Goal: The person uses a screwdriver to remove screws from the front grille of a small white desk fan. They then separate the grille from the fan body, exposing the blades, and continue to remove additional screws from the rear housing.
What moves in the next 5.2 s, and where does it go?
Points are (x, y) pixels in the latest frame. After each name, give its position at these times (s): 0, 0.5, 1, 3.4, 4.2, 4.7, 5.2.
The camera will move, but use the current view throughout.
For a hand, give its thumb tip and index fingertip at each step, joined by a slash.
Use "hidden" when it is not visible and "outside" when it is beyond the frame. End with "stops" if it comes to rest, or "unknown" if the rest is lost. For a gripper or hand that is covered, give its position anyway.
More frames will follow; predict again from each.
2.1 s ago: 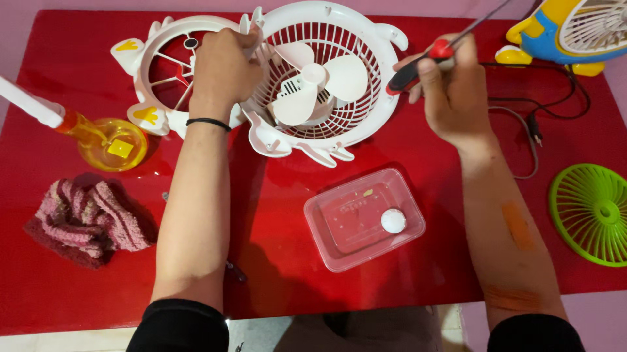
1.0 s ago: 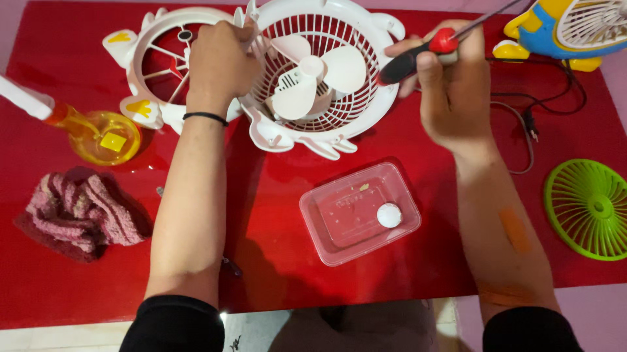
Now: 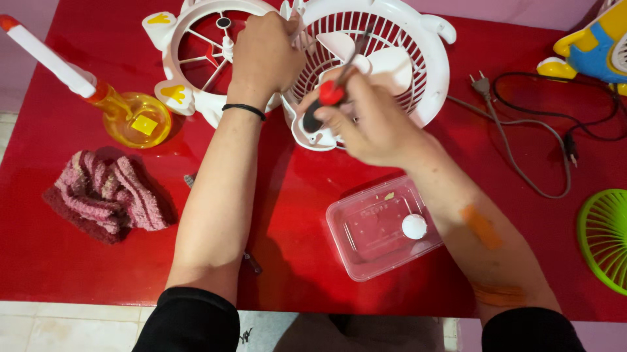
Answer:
red and black screwdriver: (331, 93) (359, 59) (311, 5) hidden outside (572, 42) (489, 102)
white desk fan body with blades: (364, 70) (359, 75) (358, 72) (362, 72) (366, 80) (367, 81) (373, 84)
left hand: (295, 45)/(293, 22) (273, 32)/(282, 10) (293, 95)/(279, 36) (278, 67)/(282, 52) (285, 76)/(288, 94) (276, 53)/(284, 101) (292, 100)/(308, 120)
right hand: (319, 106)/(326, 87) (349, 75)/(352, 54) (311, 20)/outside outside outside (567, 27)/(566, 21) (460, 113)/(464, 103)

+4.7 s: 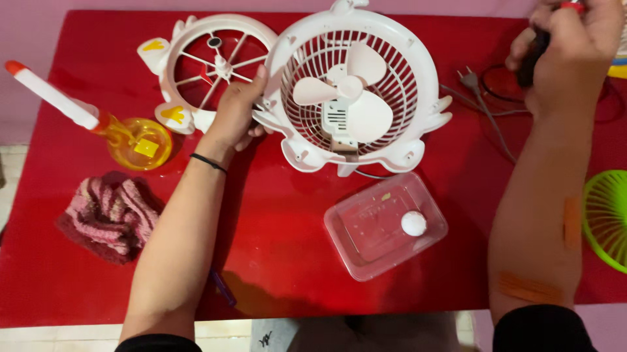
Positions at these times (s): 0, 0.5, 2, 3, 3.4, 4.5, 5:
red and black screwdriver: (549, 34) (475, 99) (468, 82) (479, 76) (486, 77) (490, 82) (491, 89)
white desk fan body with blades: (351, 90) (357, 92) (362, 96) (376, 104) stops
left hand: (259, 72)/(272, 116) (280, 115)/(298, 132) (332, 221)/(339, 217) (308, 102)/(281, 58) (306, 94)/(297, 70) (285, 72)/(294, 74) (306, 94)/(301, 70)
right hand: (542, 20)/(541, 14) (446, 113)/(450, 102) (443, 89)/(446, 81) (455, 84)/(464, 67) (458, 75)/(455, 73) (463, 85)/(456, 78) (468, 80)/(465, 86)

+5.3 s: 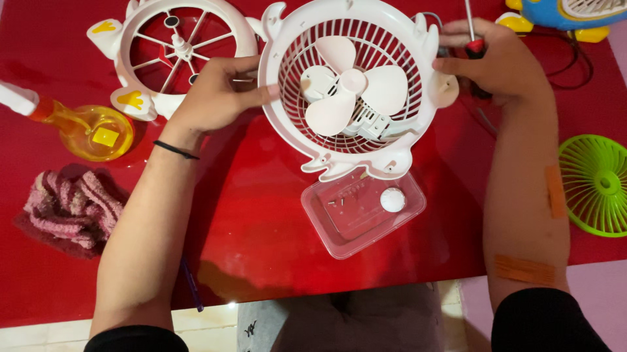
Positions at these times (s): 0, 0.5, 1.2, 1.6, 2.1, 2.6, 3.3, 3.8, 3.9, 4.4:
red and black screwdriver: (475, 49) (463, 37) (401, 29) (413, 33) (405, 30) (399, 24) (401, 24) outside outside outside
left hand: (277, 91)/(280, 64) (281, 73)/(282, 43) (276, 78)/(281, 49) (273, 80)/(278, 49) (271, 80)/(278, 52) (273, 81)/(280, 53) (274, 82)/(279, 52) (273, 82)/(270, 50) stops
right hand: (439, 66)/(442, 38) (439, 32)/(445, 24) (396, 35)/(388, 11) (410, 37)/(402, 16) (404, 37)/(397, 19) (402, 38)/(394, 18) (403, 34)/(391, 6) outside outside outside

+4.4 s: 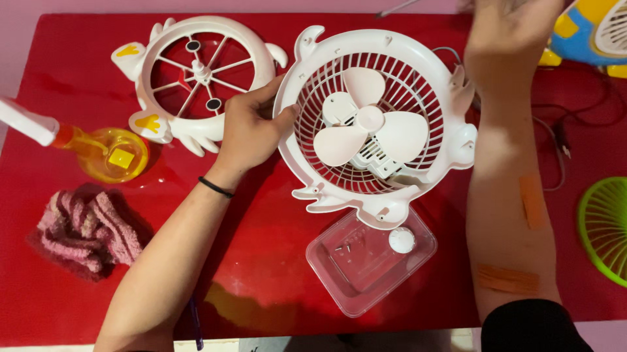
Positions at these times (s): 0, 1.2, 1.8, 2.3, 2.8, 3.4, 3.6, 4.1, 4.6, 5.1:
red and black screwdriver: (407, 6) (423, 13) (424, 19) (422, 13) outside outside outside (439, 36) (441, 13) (528, 19)
right hand: outside (457, 2)/(453, 12) (441, 12)/(429, 6) (433, 8)/outside outside outside (425, 11)/outside (439, 20)/(415, 32) (424, 28)/(403, 33) outside

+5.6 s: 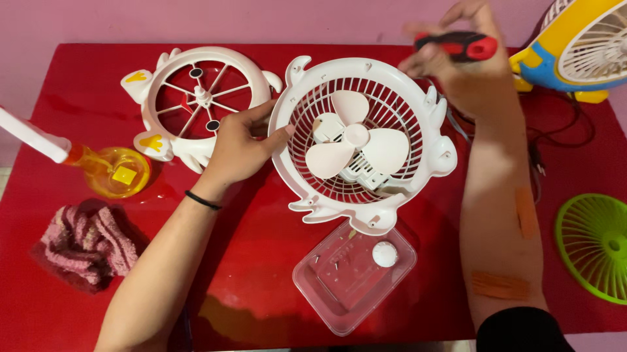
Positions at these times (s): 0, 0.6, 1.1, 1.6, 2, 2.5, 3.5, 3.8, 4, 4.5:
red and black screwdriver: (451, 46) (445, 25) (429, 30) (429, 31) (430, 32) (426, 36) stops
left hand: (291, 129)/(286, 100) (362, 85)/(374, 34) (358, 76)/(379, 64) (353, 79)/(376, 64) (354, 81)/(376, 63) (353, 81)/(373, 63) (352, 78)/(376, 64) (352, 79)/(376, 63) (354, 80)/(374, 64) (352, 80)/(370, 66)
right hand: (430, 43)/(441, 26) (425, 25)/(435, 25) (416, 31)/(421, 29) (416, 32)/(420, 29) (416, 33)/(420, 31) (414, 39)/(416, 35) (417, 39)/(420, 35) (416, 38)/(421, 35) (415, 40)/(421, 36) (424, 39)/(424, 37)

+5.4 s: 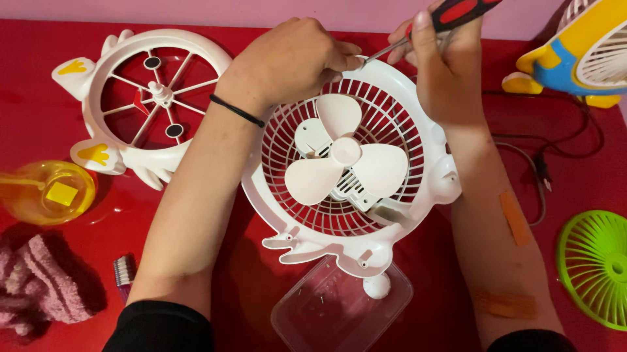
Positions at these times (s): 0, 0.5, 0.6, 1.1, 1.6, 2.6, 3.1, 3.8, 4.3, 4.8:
red and black screwdriver: (431, 23) (412, 37) (414, 35) (421, 23) (450, 18) (469, 4) (435, 73) (501, 71) (536, 139) (550, 126)
white desk fan body with blades: (345, 154) (343, 152) (344, 152) (345, 153) (346, 154) (354, 152) (355, 147) (376, 105) (407, 113) (402, 117)
left hand: (330, 74)/(356, 64) (333, 84)/(329, 59) (331, 87)/(324, 59) (330, 91)/(306, 76) (325, 90)/(309, 74) (327, 84)/(310, 58) (300, 151)/(261, 86) (280, 99)/(275, 77) (312, 106)/(308, 77) (322, 132)/(294, 79)
right hand: (425, 19)/(430, 14) (426, 16)/outside (427, 15)/outside (430, 28)/(404, 30) (421, 32)/(402, 24) (466, 12)/(459, 20) (414, 96)/(421, 82) (480, 76)/(484, 65) (503, 125)/(517, 119) (508, 113)/(516, 96)

